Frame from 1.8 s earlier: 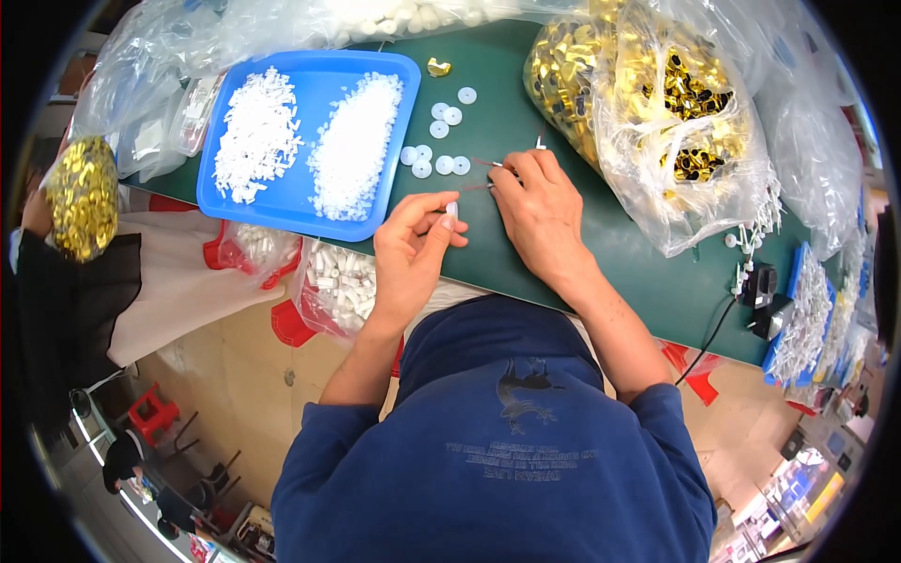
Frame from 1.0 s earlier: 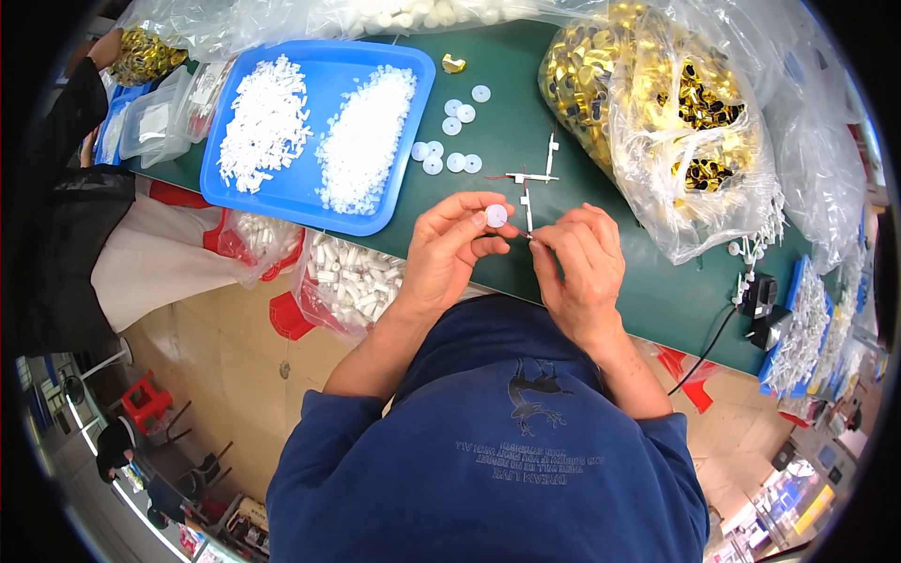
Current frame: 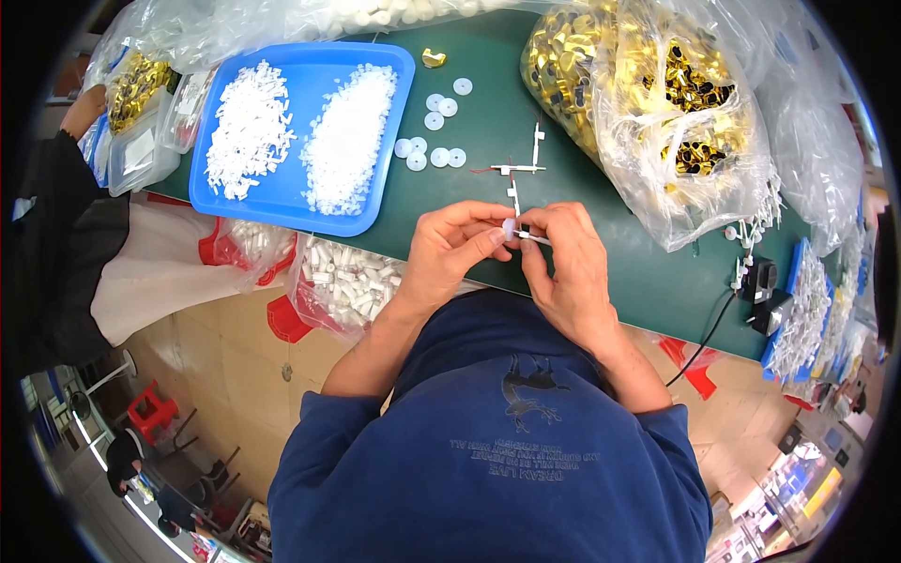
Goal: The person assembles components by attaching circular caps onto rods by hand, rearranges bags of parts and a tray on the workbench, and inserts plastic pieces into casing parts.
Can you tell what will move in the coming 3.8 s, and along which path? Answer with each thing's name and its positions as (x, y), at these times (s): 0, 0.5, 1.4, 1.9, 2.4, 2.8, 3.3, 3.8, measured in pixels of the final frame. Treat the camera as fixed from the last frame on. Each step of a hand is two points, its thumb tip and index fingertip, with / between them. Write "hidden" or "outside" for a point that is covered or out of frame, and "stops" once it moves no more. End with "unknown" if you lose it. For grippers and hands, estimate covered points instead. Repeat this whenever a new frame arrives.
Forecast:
translucent round cap: (508, 229) (512, 236) (726, 290) stops
translucent round cap: (439, 158) (439, 158) (441, 168) (463, 203) (494, 207) (497, 213) (508, 223) (511, 230)
white rod with wires: (532, 238) (527, 238) (671, 262) (727, 274) stops
white rod with wires: (517, 169) (517, 169) (517, 169) (516, 178) (532, 219) (535, 222) (533, 234) (527, 236)
left hand: (501, 234)/(512, 213) (504, 239)/(516, 224) (451, 177)/(443, 159) (467, 213)/(469, 182) (484, 215)/(495, 184) (490, 220)/(501, 191) (502, 235)/(512, 210) (504, 236)/(519, 215)
right hand: (528, 242)/(528, 230) (534, 246)/(535, 241) (600, 244)/(604, 229) (525, 189)/(527, 179) (536, 222)/(539, 217) (536, 225)/(539, 221) (522, 235)/(526, 222) (535, 242)/(533, 232)

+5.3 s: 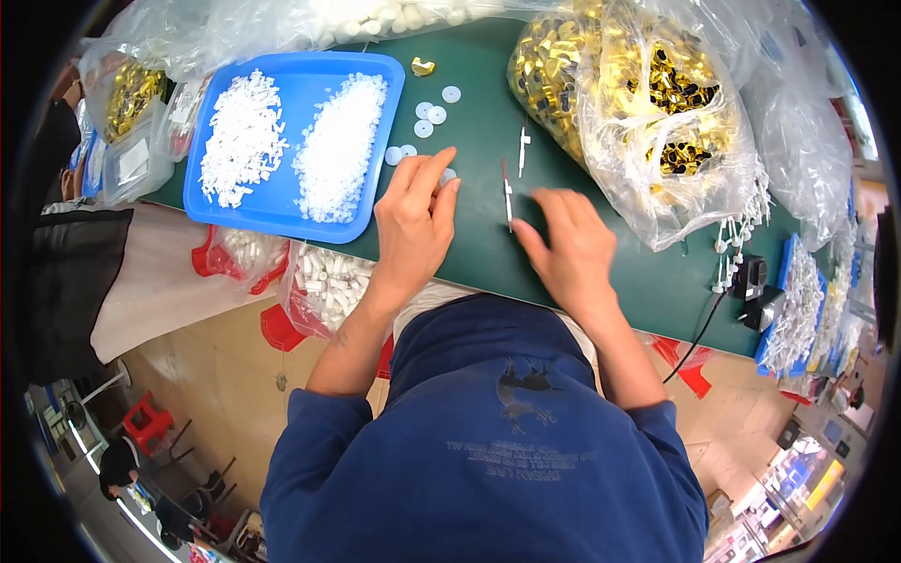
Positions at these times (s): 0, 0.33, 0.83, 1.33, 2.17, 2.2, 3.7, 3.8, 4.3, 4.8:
translucent round cap: hidden (466, 203) (484, 211) (501, 234) (506, 248) (505, 248) hidden hidden hidden hidden
translucent round cap: (448, 177) (448, 177) (448, 177) (448, 177) (448, 177) (448, 177) hidden hidden hidden (485, 209)
white rod with wires: (508, 201) (509, 200) (517, 220) (525, 241) (519, 251) (519, 252) hidden hidden hidden hidden
white rod with wires: (522, 149) (522, 149) (522, 149) (522, 149) (522, 149) (522, 149) hidden hidden hidden (531, 236)
left hand: (452, 185)/(455, 159) (454, 203)/(467, 185) (473, 213)/(488, 194) (493, 238)/(505, 218) (500, 250)/(512, 235) (500, 251)/(512, 236) (488, 204)/(495, 200) (494, 202)/(502, 201) (500, 209)/(499, 212) (468, 209)/(486, 184)
right hand: (522, 225)/(539, 205) (513, 207)/(519, 199) (524, 239)/(508, 215) (522, 246)/(517, 226) (527, 254)/(529, 253) (526, 254)/(527, 254) (507, 204)/(512, 197) (512, 216)/(508, 210) (524, 227)/(522, 223) (526, 236)/(527, 228)

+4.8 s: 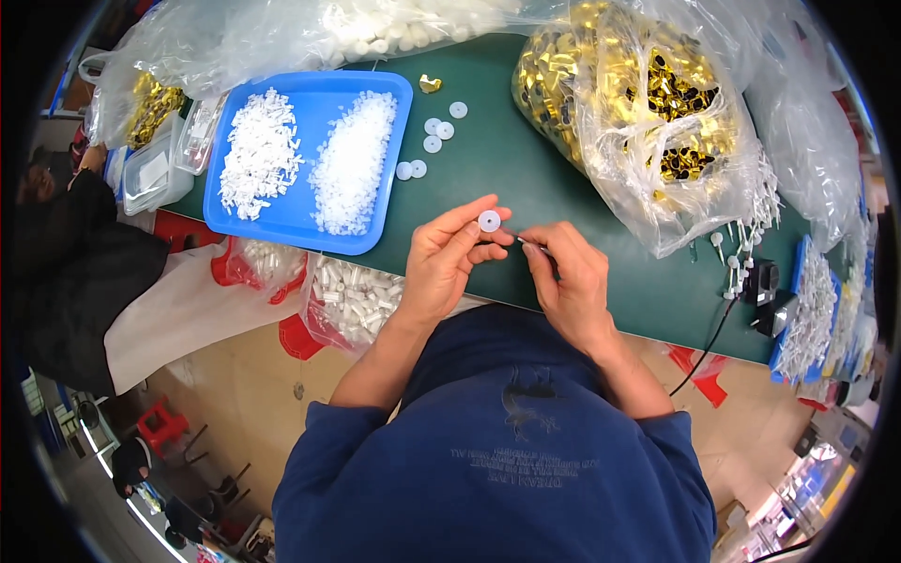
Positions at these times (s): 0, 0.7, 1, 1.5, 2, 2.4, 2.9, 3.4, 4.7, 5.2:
translucent round cap: (489, 221) (498, 235) (507, 242) (509, 253) (524, 259) (700, 261) hidden hidden hidden hidden
white rod with wires: (536, 246) (536, 248) (536, 248) (523, 253) (541, 258) (712, 261) hidden hidden hidden hidden
left hand: (476, 222)/(493, 197) (493, 240)/(501, 216) (500, 246)/(510, 229) (502, 256)/(511, 245) (528, 265)/(535, 250) (503, 248)/(495, 207) (482, 175)/(476, 132) (448, 229)/(443, 211) (443, 207)/(460, 190) (436, 168)/(467, 160)
right hand: (531, 247)/(532, 238) (534, 251)/(531, 241) (535, 255)/(537, 239) (536, 259)/(533, 255) (540, 260)/(540, 255) (713, 271)/(713, 262) (508, 193)/(503, 158) (417, 178)/(414, 138) (458, 164)/(477, 168) (444, 178)/(444, 179)

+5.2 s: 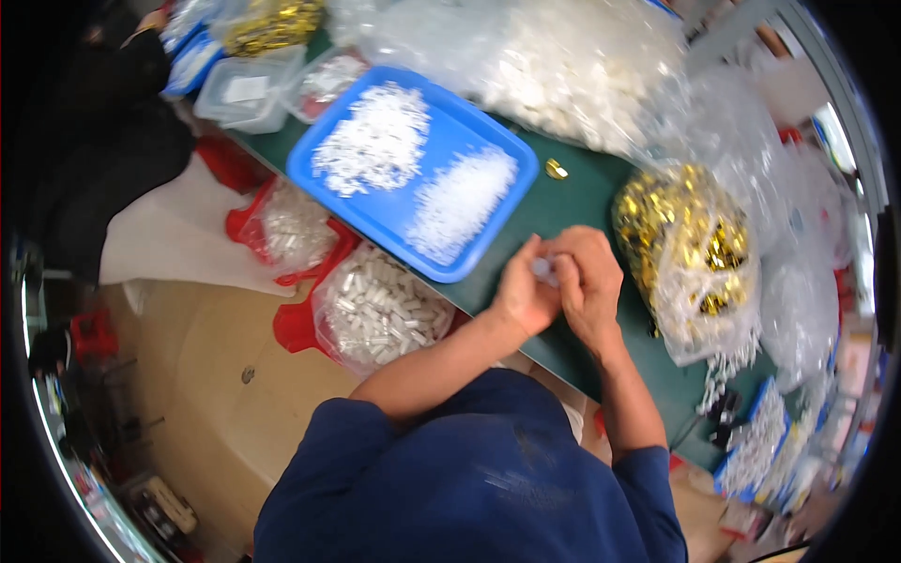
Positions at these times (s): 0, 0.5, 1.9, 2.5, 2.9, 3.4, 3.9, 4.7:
small gold piece: (556, 169) (556, 169) (560, 188) hidden hidden hidden hidden (676, 347)
blue tray with two piles of white parts: (412, 172) (412, 172) (414, 174) (424, 192) (488, 300) (542, 322) (562, 339) (562, 339)
left hand: (532, 237)/(561, 242) (528, 267)/(554, 273) (308, 174)/(279, 156) (300, 212)/(284, 175) (354, 300)/(344, 254) (438, 331)/(425, 288) (446, 338)/(432, 291) (380, 509)/outside
right hand: (562, 253)/(560, 253) (584, 272)/(589, 264) (567, 187)/(568, 174) (561, 256)/(570, 249) (618, 353)/(625, 342) (641, 337)/(660, 323) (667, 348)/(674, 337) (674, 346)/(681, 332)

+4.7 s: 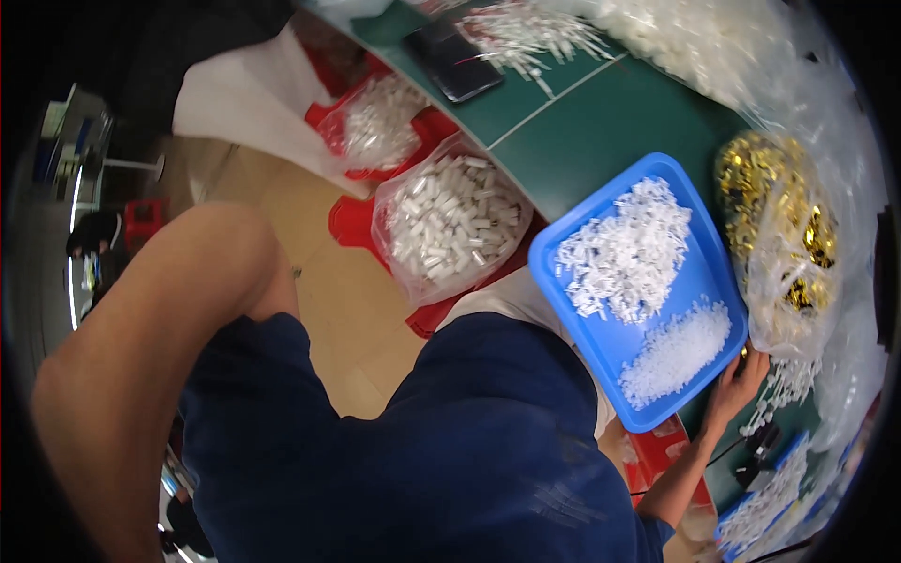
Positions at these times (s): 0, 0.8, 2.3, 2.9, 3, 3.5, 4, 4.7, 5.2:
empty clear plastic bag: hidden hidden hidden hidden hidden hidden (863, 169) (864, 214) (864, 223)
left hand: (372, 395)/outside (420, 192)/(421, 169) unknown

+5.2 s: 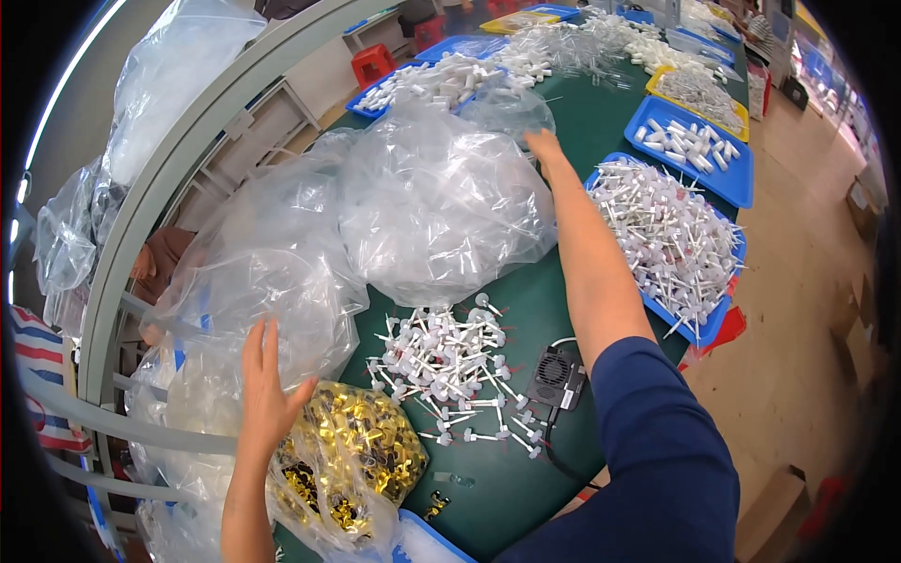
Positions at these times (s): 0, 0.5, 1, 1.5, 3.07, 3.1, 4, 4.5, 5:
empty clear plastic bag: (510, 115) (540, 67) (192, 473) hidden outside outside (271, 551) (291, 540) (266, 545)
left hand: (305, 381)/(270, 324) (297, 399)/(279, 360) (190, 392)/(185, 334) unknown
right hand: (521, 130)/(531, 127) outside (336, 473)/(327, 474) unknown

